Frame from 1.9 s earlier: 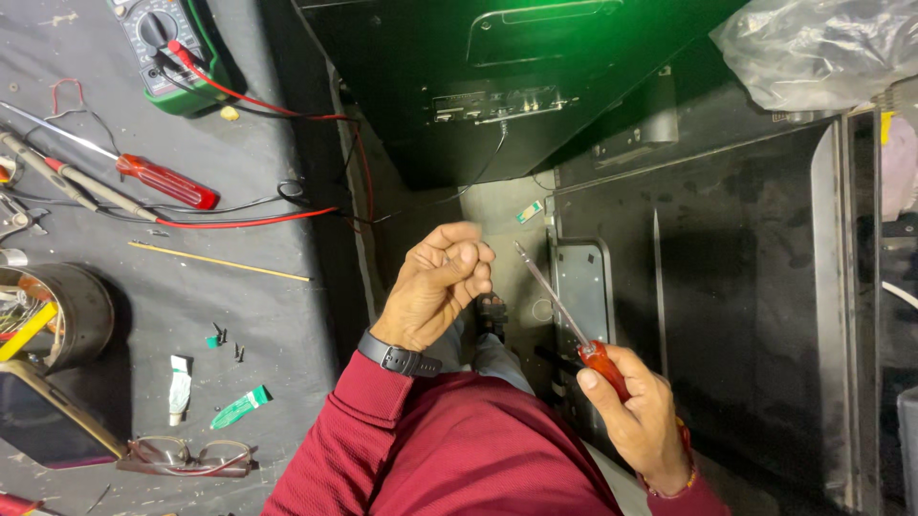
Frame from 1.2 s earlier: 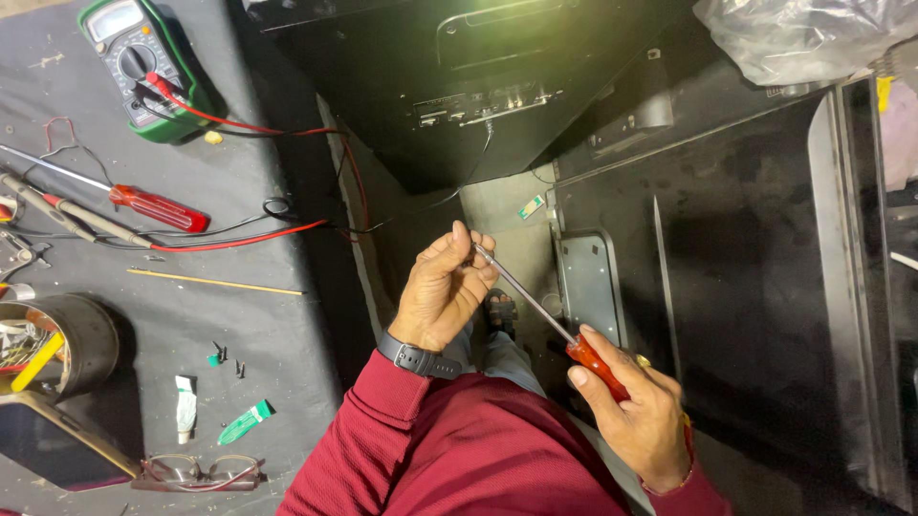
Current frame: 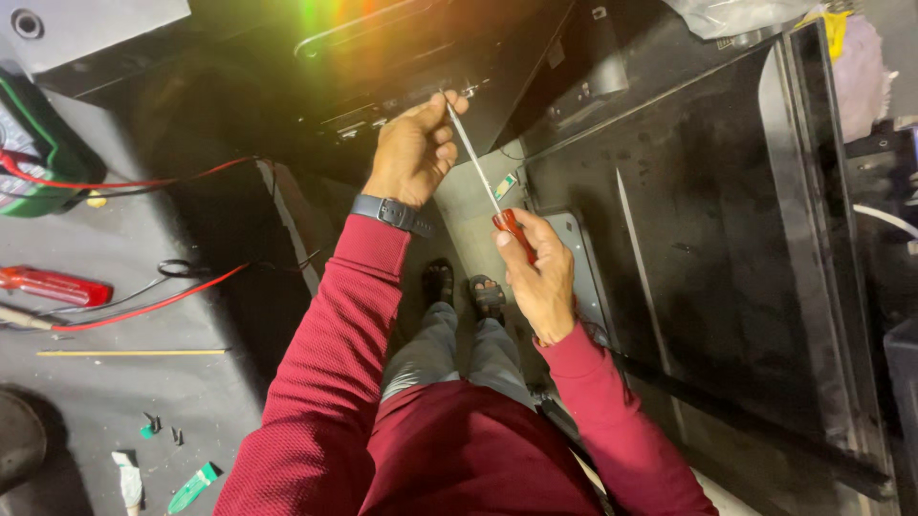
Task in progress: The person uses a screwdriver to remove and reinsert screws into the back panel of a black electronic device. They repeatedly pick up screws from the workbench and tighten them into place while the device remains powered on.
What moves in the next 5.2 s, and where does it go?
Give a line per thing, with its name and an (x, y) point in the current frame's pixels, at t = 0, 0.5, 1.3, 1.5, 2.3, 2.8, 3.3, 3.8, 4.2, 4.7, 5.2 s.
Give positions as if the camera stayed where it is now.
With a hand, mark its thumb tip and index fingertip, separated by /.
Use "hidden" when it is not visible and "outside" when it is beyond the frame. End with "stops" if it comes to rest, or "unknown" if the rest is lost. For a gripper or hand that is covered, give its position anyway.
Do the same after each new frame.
screwdriver with red-orange handle: (492, 198) (487, 183) (483, 181) (466, 177) (474, 164) (472, 170) (475, 173) (471, 173) (480, 177) (472, 180) (473, 180)
small black screw: (442, 92) (439, 84) (439, 77) (436, 77) (427, 77) (421, 77) (431, 76) (427, 77) (434, 81) (423, 84) (424, 85)
left hand: (436, 96)/(450, 97) (430, 82)/(444, 84) (455, 206)/(478, 209) (446, 181)/(469, 182) (475, 157)/(480, 159) (471, 153)/(477, 157) (474, 150)/(477, 151) (447, 172)/(457, 188) (432, 220)/(445, 219) (418, 225)/(428, 232) (411, 222)/(422, 227)
right hand: (500, 235)/(507, 212) (497, 224)/(500, 202) (513, 197)/(490, 206) (485, 211)/(483, 210) (500, 196)/(495, 207) (492, 200)/(474, 211) (486, 197)/(470, 208) (495, 200)/(472, 214) (493, 195)/(473, 211) stops

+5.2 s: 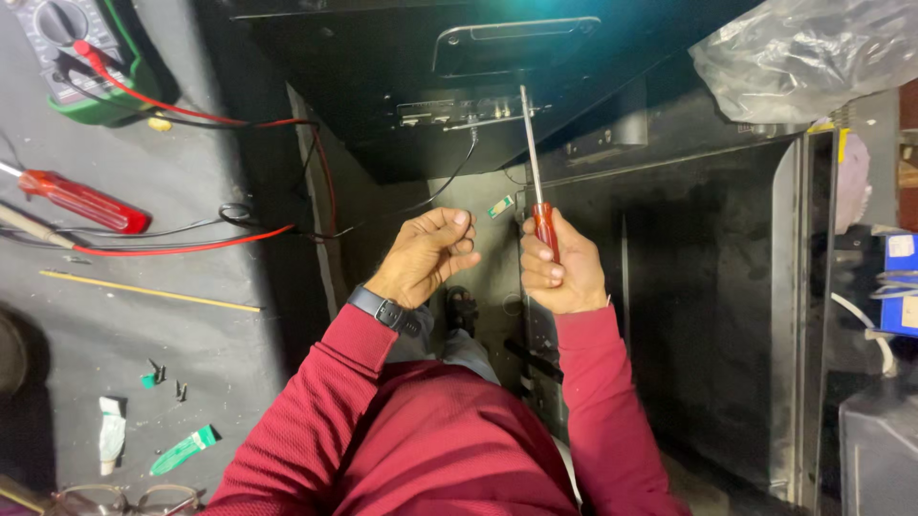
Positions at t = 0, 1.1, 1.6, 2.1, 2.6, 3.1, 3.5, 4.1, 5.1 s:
screwdriver with red-orange handle: (538, 189) (538, 188) (521, 275) (523, 281) (503, 246) (493, 212) (488, 206) (478, 204) (480, 203)
small black screw: hidden hidden (470, 182) (466, 188) (471, 142) (462, 96) stops
left hand: (462, 214)/(470, 221) (455, 183)/(467, 193) (453, 167)/(472, 172) (461, 178)/(469, 192) (463, 135)/(477, 143) (456, 99)/(471, 102) (454, 97)/(467, 98) (450, 157)/(476, 161) (491, 190)/(479, 194)
right hand: (558, 208)/(532, 225) (559, 208)/(528, 223) (533, 306)/(528, 293) (531, 315)/(543, 297) (505, 284)/(520, 254) (490, 247)/(503, 215) (484, 240)/(494, 210) (495, 217)/(466, 236) (488, 239)/(474, 243)

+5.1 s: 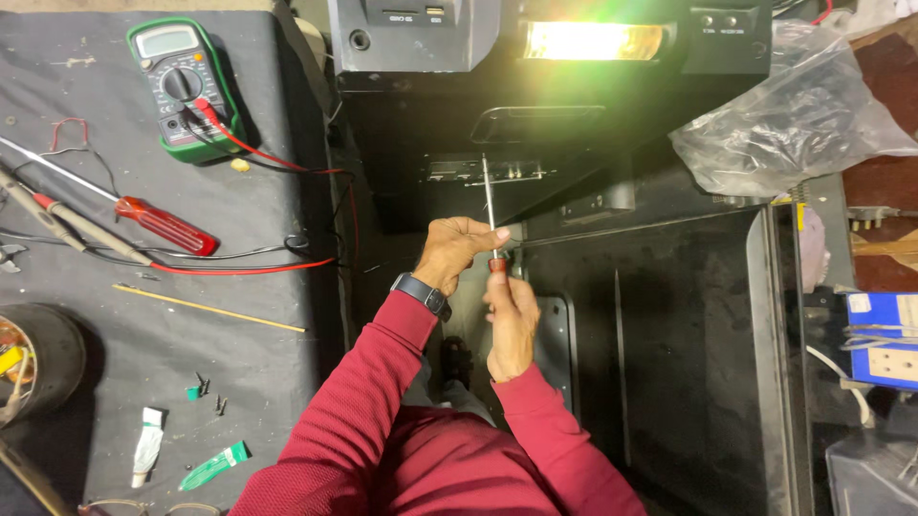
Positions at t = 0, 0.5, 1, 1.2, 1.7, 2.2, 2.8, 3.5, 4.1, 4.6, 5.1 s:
screwdriver with red-orange handle: (495, 247) (492, 248) (489, 245) (487, 243) (491, 248) (497, 244) (560, 322) (555, 347) (565, 349) (575, 334) (582, 254)
small black screw: hidden hidden hidden hidden hidden hidden hidden (515, 252) (521, 261) (550, 247) (568, 172)
left hand: (505, 235)/(494, 239) (496, 224)/(493, 233) (495, 223)/(494, 238) (495, 218)/(490, 231) (501, 217)/(490, 231) (453, 242)/(461, 218) (473, 227)/(482, 231) (506, 230)/(509, 249) (524, 245)/(514, 262) (553, 234)/(545, 254) (566, 174)/(566, 174)
right hand: (502, 278)/(488, 282) (515, 276)/(493, 284) (511, 265)/(484, 286) (493, 276)/(486, 277) (482, 277)/(496, 265) (516, 260)/(487, 264) (558, 360)/(556, 342) (558, 381)/(566, 358) (572, 386)/(585, 360) (578, 361)/(584, 342) (582, 280)/(587, 267)

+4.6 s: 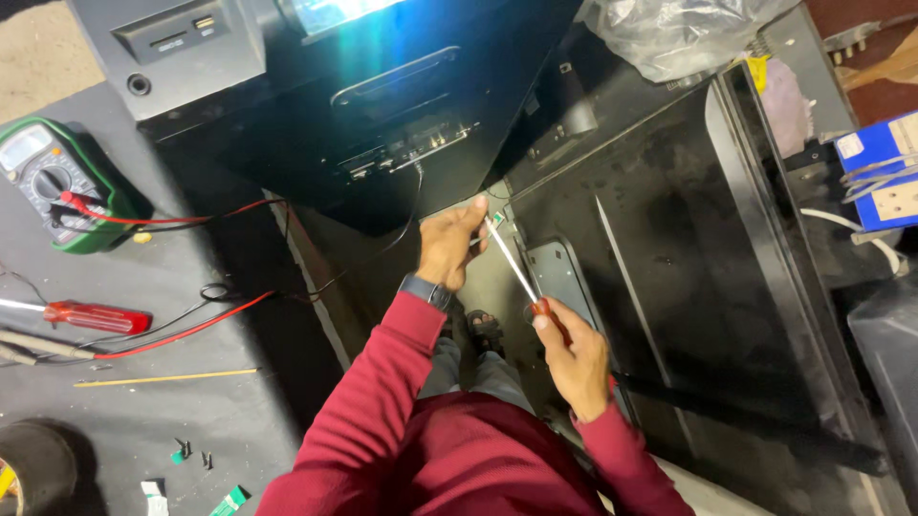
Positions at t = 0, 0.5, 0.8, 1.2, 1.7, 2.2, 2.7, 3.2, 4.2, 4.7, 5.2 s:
screwdriver with red-orange handle: (531, 292) (522, 208) (522, 200) (521, 198) (520, 198) (517, 197) (505, 201) (497, 216) (509, 238) (522, 284) (519, 309)
small black screw: (485, 214) (486, 131) (485, 127) (487, 119) (486, 119) (483, 121) (470, 124) hidden hidden hidden hidden
small black screw: hidden hidden hidden hidden hidden hidden hidden hidden hidden outside (314, 399)
left hand: (483, 199)/(483, 222) (484, 133)/(485, 134) (484, 125)/(485, 125) (483, 126)/(485, 124) (488, 174)/(503, 168) (521, 191)/(516, 191) (503, 179)/(501, 178) (489, 184)/(493, 177) outside outside (349, 360)/(361, 365)
right hand: (540, 318)/(544, 297) (529, 235)/(532, 220) (530, 227)/(533, 214) (527, 225)/(530, 212) (540, 214)/(526, 221) (532, 239)/(543, 230) (529, 225)/(514, 239) (512, 231)/(507, 237) (516, 238)/(511, 260) (532, 295)/(530, 309) (532, 336)/(538, 339)

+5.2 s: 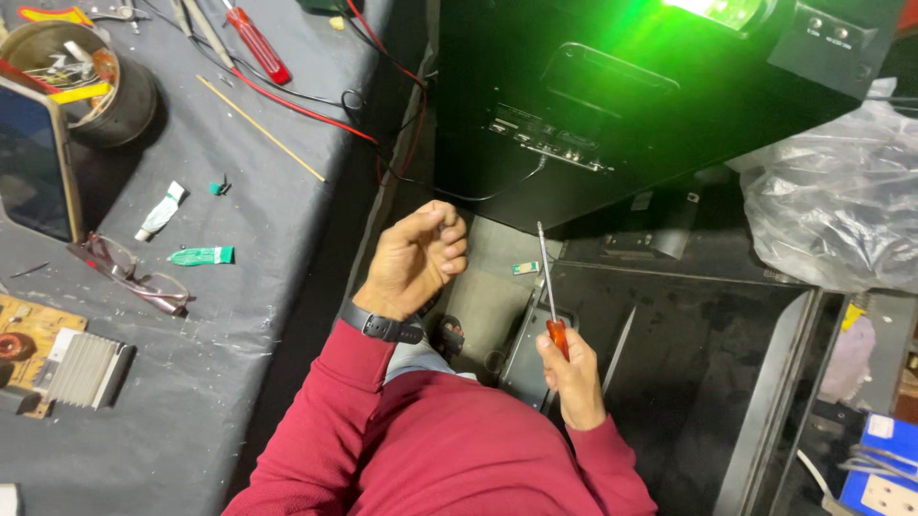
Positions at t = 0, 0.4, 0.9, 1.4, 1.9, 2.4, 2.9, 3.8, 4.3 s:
screwdriver with red-orange handle: (552, 310) (542, 321) (544, 324) (528, 299) (493, 203) (492, 181) (489, 179) (470, 167) (468, 170)
small black screw: (382, 213) (500, 225) (507, 229) (501, 207) (494, 122) (501, 98) (502, 103) (502, 86) (507, 88)
left hand: (439, 210)/(442, 222) (487, 214)/(495, 220) (498, 221)/(508, 233) (494, 201)/(502, 217) (491, 121)/(499, 128) (495, 103)/(502, 111) (498, 98)/(504, 106) (495, 145)/(483, 146) (484, 145)/(488, 152)
right hand: (545, 336)/(544, 344) (550, 360)/(551, 341) (551, 356)/(549, 337) (534, 327)/(535, 313) (499, 222)/(478, 224) (495, 200)/(476, 203) (475, 197)/(482, 201) (466, 194)/(448, 197) (481, 192)/(449, 199)

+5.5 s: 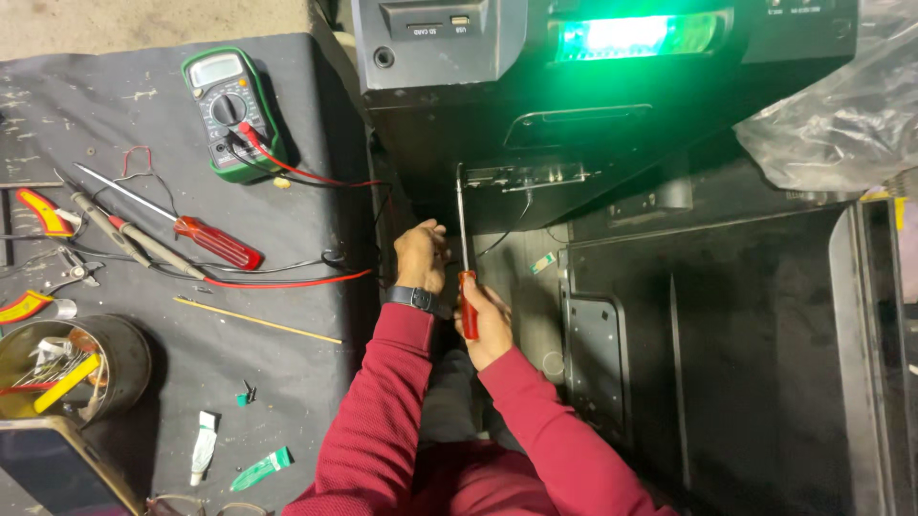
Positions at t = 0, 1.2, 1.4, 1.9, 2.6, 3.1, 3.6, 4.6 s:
screwdriver with red-orange handle: (465, 258) (476, 248) (477, 244) (536, 324) (565, 348) (579, 342) (561, 277) (561, 262)
small black screw: (459, 168) (467, 153) (471, 146) hidden hidden hidden hidden hidden
small black screw: hidden hidden hidden hidden (551, 263) (544, 259) (542, 190) (582, 201)
left hand: (435, 230)/(437, 217) (438, 212)/(443, 208) (434, 206)/(441, 204) (474, 216)/(480, 223) (552, 249)/(551, 261) (547, 244)/(544, 258) (533, 192)/(546, 194) (553, 233)/(563, 229)
right hand: (471, 279)/(462, 287) (477, 259)/(471, 277) (488, 255)/(469, 276) (543, 343)/(532, 340) (576, 368)/(557, 365) (575, 365)/(592, 353) (550, 304)/(567, 292) (577, 281)/(561, 282)

